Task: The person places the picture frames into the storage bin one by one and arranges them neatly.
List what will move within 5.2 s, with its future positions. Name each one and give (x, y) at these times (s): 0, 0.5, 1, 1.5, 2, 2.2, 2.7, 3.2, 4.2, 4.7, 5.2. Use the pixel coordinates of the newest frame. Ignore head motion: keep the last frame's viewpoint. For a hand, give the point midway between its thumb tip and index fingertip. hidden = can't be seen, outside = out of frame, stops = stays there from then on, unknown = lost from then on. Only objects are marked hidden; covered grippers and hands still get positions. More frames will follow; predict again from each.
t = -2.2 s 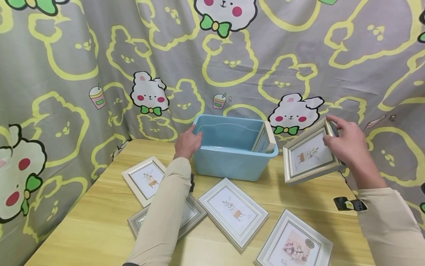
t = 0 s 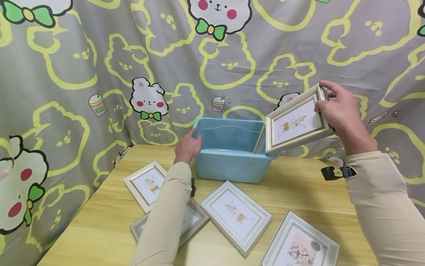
champagne picture frame with plant print: (296, 122) (287, 122) (283, 123) (277, 125) (274, 126) (273, 126) (270, 128) (266, 130) (262, 134) (259, 136) (258, 139)
right hand: (321, 91) (309, 93) (304, 95) (295, 98) (290, 99) (289, 99) (286, 101) (278, 105) (272, 111) (270, 114) (267, 118)

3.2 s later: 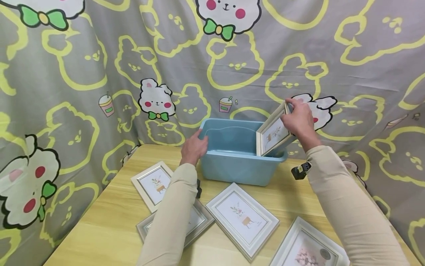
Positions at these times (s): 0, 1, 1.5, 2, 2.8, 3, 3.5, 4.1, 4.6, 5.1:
champagne picture frame with plant print: (274, 132) (270, 136) (267, 138) (266, 141) (264, 143) (264, 143) (263, 144) stops
right hand: (287, 106) (281, 112) (279, 115) (276, 120) (273, 123) (272, 124) (271, 127) (270, 129) (265, 129) (261, 132)

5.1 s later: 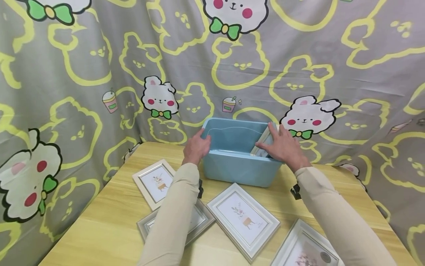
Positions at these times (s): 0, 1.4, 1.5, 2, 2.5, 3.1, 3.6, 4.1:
right hand: (265, 133) (276, 169) (277, 172) (282, 186) (289, 199) (295, 222) (301, 228) (302, 227)

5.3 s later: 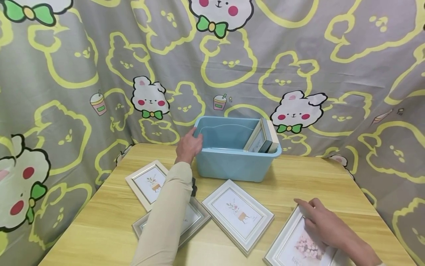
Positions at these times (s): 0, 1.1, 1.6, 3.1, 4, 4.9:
white picture frame with pink flower print: (306, 245) (317, 237) (321, 235) (329, 227) stops
right hand: (302, 211) (313, 203) (320, 200) (331, 193) stops

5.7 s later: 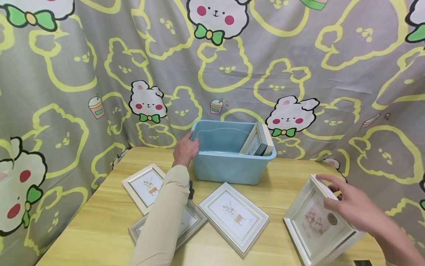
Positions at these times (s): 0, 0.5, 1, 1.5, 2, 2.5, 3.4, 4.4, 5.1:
white picture frame with pink flower print: (321, 222) (317, 206) (312, 181) (308, 169) (305, 167) (298, 160) (286, 141) (278, 131) (276, 126)
right hand: (322, 188) (322, 173) (324, 153) (324, 142) (322, 138) (317, 130) (303, 112) (296, 105) (295, 100)

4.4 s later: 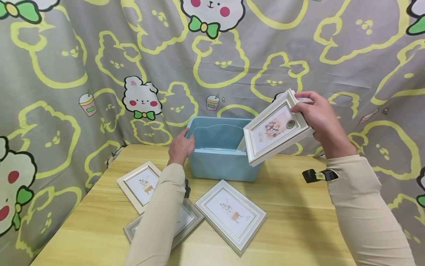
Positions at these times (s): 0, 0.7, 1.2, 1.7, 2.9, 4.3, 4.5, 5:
white picture frame with pink flower print: (276, 128) (274, 122) (272, 119) (272, 120) (261, 123) (252, 130) (251, 131) (248, 135)
right hand: (294, 100) (293, 95) (292, 95) (290, 97) (277, 100) (262, 109) (262, 110) (258, 114)

